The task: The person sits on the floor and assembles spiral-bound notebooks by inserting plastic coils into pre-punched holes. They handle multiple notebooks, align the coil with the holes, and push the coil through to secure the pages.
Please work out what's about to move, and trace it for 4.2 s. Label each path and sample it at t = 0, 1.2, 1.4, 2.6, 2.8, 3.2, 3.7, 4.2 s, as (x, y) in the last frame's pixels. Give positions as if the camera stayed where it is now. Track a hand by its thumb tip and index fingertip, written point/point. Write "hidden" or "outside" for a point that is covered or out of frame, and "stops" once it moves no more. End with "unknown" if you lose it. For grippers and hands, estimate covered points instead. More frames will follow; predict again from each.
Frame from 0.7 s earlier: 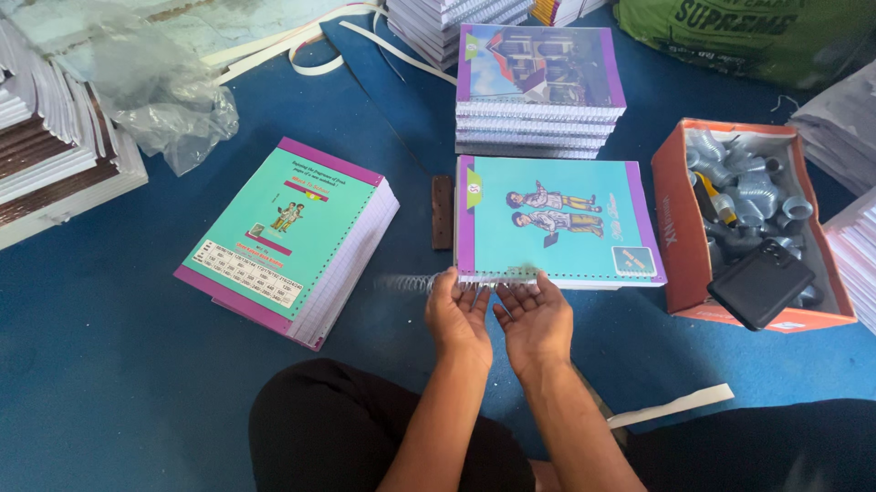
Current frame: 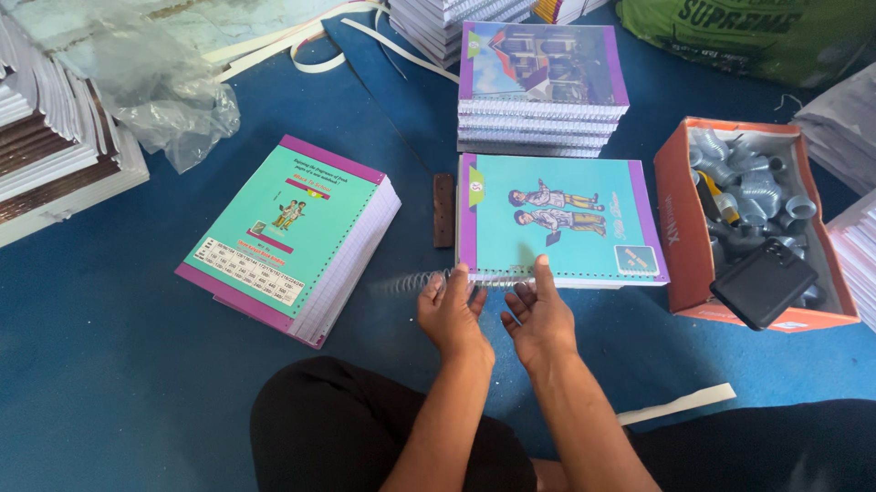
right hand: (546, 261)/(523, 278) (531, 265)/(517, 279) (534, 263)/(517, 280) (554, 272)/(530, 274) (552, 265)/(530, 288) (555, 257)/(529, 282) (530, 277)/(528, 275) (529, 280)/(527, 269)

